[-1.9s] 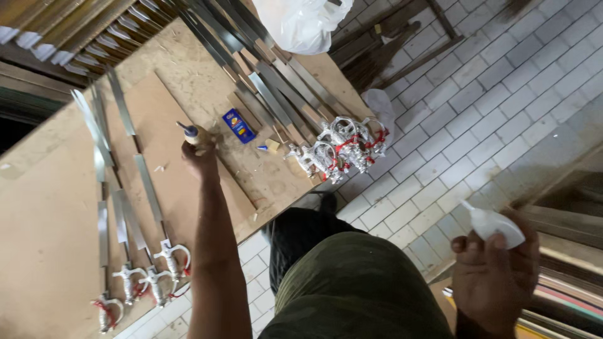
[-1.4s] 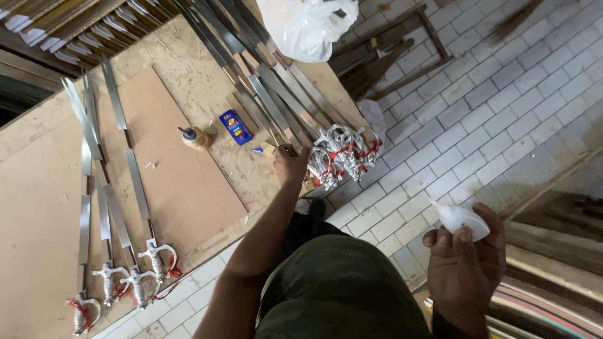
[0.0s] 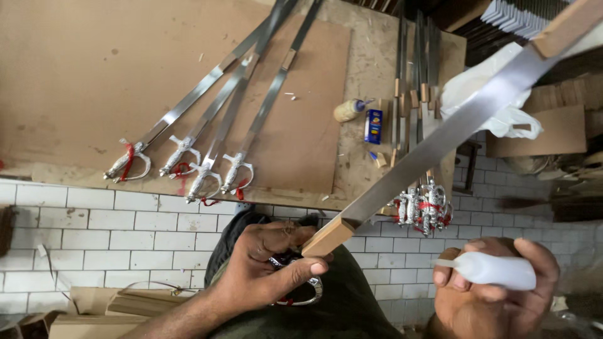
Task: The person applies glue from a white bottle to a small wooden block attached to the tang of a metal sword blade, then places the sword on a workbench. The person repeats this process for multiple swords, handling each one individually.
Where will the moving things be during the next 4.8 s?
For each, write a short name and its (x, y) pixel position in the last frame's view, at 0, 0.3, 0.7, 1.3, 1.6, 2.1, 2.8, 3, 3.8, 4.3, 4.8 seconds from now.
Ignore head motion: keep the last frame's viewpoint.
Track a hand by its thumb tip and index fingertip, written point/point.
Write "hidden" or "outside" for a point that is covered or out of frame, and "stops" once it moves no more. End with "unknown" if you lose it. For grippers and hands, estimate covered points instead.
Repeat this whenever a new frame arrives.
white plastic glue bottle: (495, 270) (418, 278) (350, 274) (370, 285) (399, 266) (346, 254) (376, 271) (394, 276) (389, 269) (390, 283) (412, 317)
silver-hilted sword with wooden blocks: (443, 141) (387, 129) (348, 130) (333, 133) (321, 145) (342, 194) (347, 212) (356, 213) (374, 184) (373, 196) (339, 168)
left hand: (320, 270)/(324, 247) (254, 264)/(261, 248) (211, 265)/(223, 246) (199, 276)/(221, 252) (204, 274)/(215, 240) (217, 248)/(225, 235) (227, 261)/(234, 246) (232, 264)/(241, 249) (277, 224)/(287, 245) (278, 241)/(296, 255) (269, 280)/(301, 228)
right hand: (498, 290)/(525, 250) (410, 278)/(458, 242) (355, 279)/(403, 248) (365, 292)/(432, 260) (392, 282)/(440, 245) (341, 268)/(384, 222) (361, 265)/(415, 239) (383, 275)/(446, 244) (384, 290)/(426, 242) (380, 293)/(429, 258) (410, 326)/(443, 298)

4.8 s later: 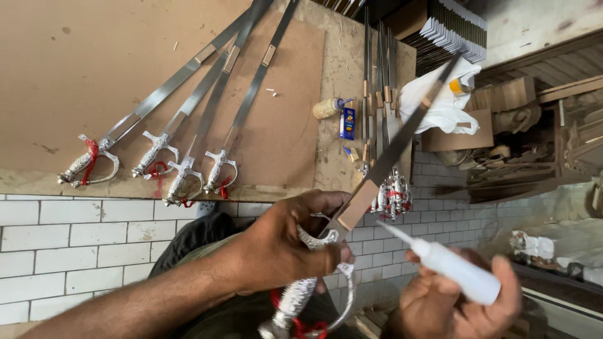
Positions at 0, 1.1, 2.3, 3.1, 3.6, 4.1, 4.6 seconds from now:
white plastic glue bottle: (456, 270) (428, 202) (441, 259) (421, 265) (417, 262) (408, 243) (410, 238)
silver-hilted sword with wooden blocks: (394, 153) (369, 145) (291, 221) (299, 239) (294, 240) (274, 226) (222, 200)
left hand: (346, 255)/(356, 209) (285, 252)/(300, 195) (302, 236)/(291, 212) (332, 261)/(342, 238) (338, 270)/(336, 243) (313, 236)/(297, 230) (303, 213)/(275, 202)
right hand: (460, 276)/(476, 252) (435, 225)/(421, 195) (452, 274)/(436, 247) (435, 280)/(416, 257) (430, 278)/(414, 251) (423, 258)/(410, 231) (414, 255)/(419, 227)

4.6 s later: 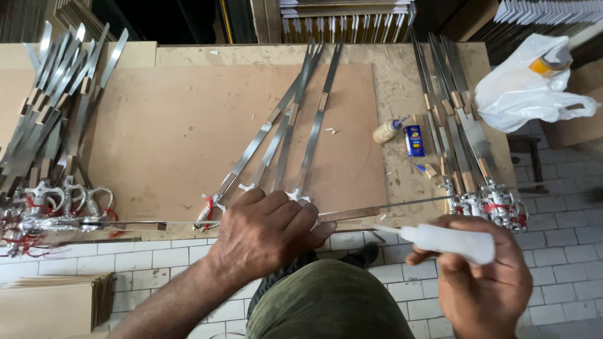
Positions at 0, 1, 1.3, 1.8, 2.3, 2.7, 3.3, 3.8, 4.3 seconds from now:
white plastic glue bottle: (449, 242) (408, 220) (456, 223) (495, 222) (421, 236) (418, 237) (472, 236) (459, 250) (463, 257)
silver-hilted sword with wooden blocks: (264, 221) (247, 225) (258, 222) (270, 215) (286, 222) (292, 222) (289, 229) (294, 230) (293, 233)
left hand: (329, 226)/(305, 219) (321, 222)/(298, 224) (323, 221)/(289, 225) (330, 215)/(305, 215) (340, 206)/(322, 231) (342, 211)/(326, 231) (332, 221)/(316, 235) (333, 228)/(317, 239) (328, 209)/(330, 232)
right hand: (454, 259)/(459, 230) (402, 231)/(417, 204) (445, 229)/(464, 209) (493, 236)/(502, 216) (416, 251)/(433, 227) (411, 243)/(432, 223) (459, 245)/(480, 230) (449, 256)/(473, 238) (449, 267)/(473, 254)

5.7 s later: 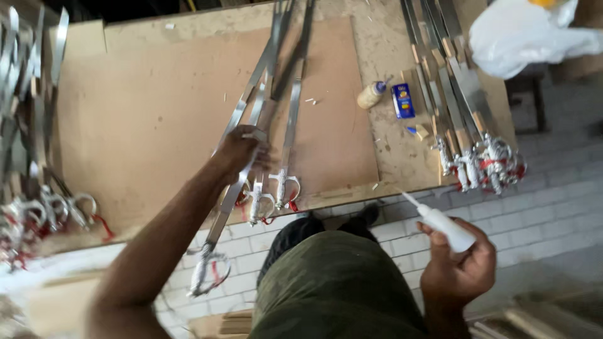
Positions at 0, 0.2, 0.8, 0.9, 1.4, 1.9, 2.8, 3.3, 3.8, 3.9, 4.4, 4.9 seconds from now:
white plastic glue bottle: (447, 228) (489, 242) outside outside outside outside outside outside (459, 208) (433, 212) (398, 231) (422, 199)
silver-hilted sword with wooden blocks: (249, 158) (252, 127) (272, 111) stops
silver-hilted sword with wooden blocks: (423, 87) (423, 87) (423, 87) (423, 87) (423, 87) (427, 84) (533, 65) (503, 71) (417, 90) (402, 95) (404, 93) (417, 94)
left hand: (264, 138)/(267, 130) (276, 103)/(278, 98) (438, 140)/(433, 139) (470, 149)/(460, 147) (479, 145)/(453, 133) (490, 138)/(462, 128) (565, 188)/(569, 189) (470, 217)/(483, 211) (342, 245)/(374, 244) (328, 249)/(360, 253) (319, 264)/(341, 245) (316, 269)/(336, 253)
right hand: (438, 231)/(454, 224) (485, 244)/(496, 236) outside outside outside outside outside outside (479, 226)/(439, 195) (451, 232)/(416, 201) (411, 255)/(382, 213) (433, 219)/(405, 186)

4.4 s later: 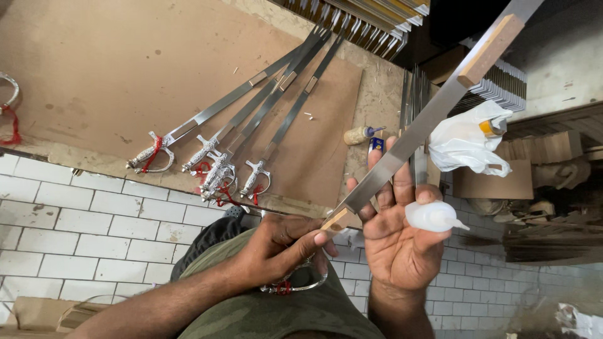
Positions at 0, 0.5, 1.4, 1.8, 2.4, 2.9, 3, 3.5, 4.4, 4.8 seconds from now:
white plastic glue bottle: (432, 217) (430, 209) (427, 243) (420, 256) (404, 265) (403, 258) (405, 259) (407, 251) (416, 265) (432, 243)
silver-hilted sword with wooden blocks: (413, 138) (418, 143) (414, 146) (423, 151) (432, 146) (431, 145) (432, 146) (429, 146) (445, 176) (437, 160)
left hand: (322, 239)/(340, 231) (319, 242)/(335, 236) (322, 229)/(326, 236) (314, 225)/(328, 220) (313, 221)/(326, 214) (316, 220)/(326, 217) (318, 220)/(326, 217) (319, 217)/(330, 213) (315, 236)/(323, 236) (313, 236)/(328, 229)
right hand: (441, 235)/(420, 201) (437, 225)/(416, 197) (425, 258)/(438, 237) (415, 271)/(434, 241) (400, 284)/(413, 245) (404, 283)/(409, 239) (405, 281)/(409, 238) (397, 273)/(400, 232) (416, 290)/(441, 247) (434, 253)/(460, 216)

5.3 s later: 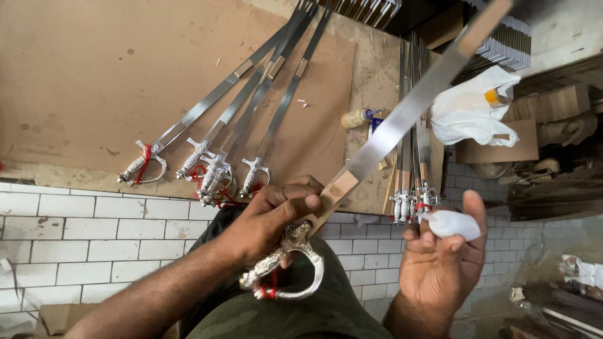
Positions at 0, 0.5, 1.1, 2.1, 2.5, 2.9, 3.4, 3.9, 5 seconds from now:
white plastic glue bottle: (453, 225) (471, 262) (447, 275) (478, 270) (518, 267) (486, 266) (497, 257) (523, 263) (428, 296)
silver-hilted sword with wooden blocks: (405, 115) (434, 181) (423, 190) (429, 195) (446, 192) (456, 209) (451, 222) (426, 166) (386, 140)
left hand: (313, 201)/(330, 214) (332, 235)/(352, 250) (338, 247)/(357, 257) (346, 257)/(354, 271) (354, 312)/(366, 286) (361, 330)/(374, 302) (361, 335)/(373, 301) (341, 295)/(364, 243) (345, 243)/(344, 216)
right hand: (460, 245)/(469, 207) (475, 282)/(515, 235) (450, 293)/(510, 252) (479, 279)/(538, 256) (533, 291)/(556, 233) (498, 286)/(528, 224) (507, 279)/(541, 215) (523, 287)/(555, 253) (429, 303)/(466, 289)

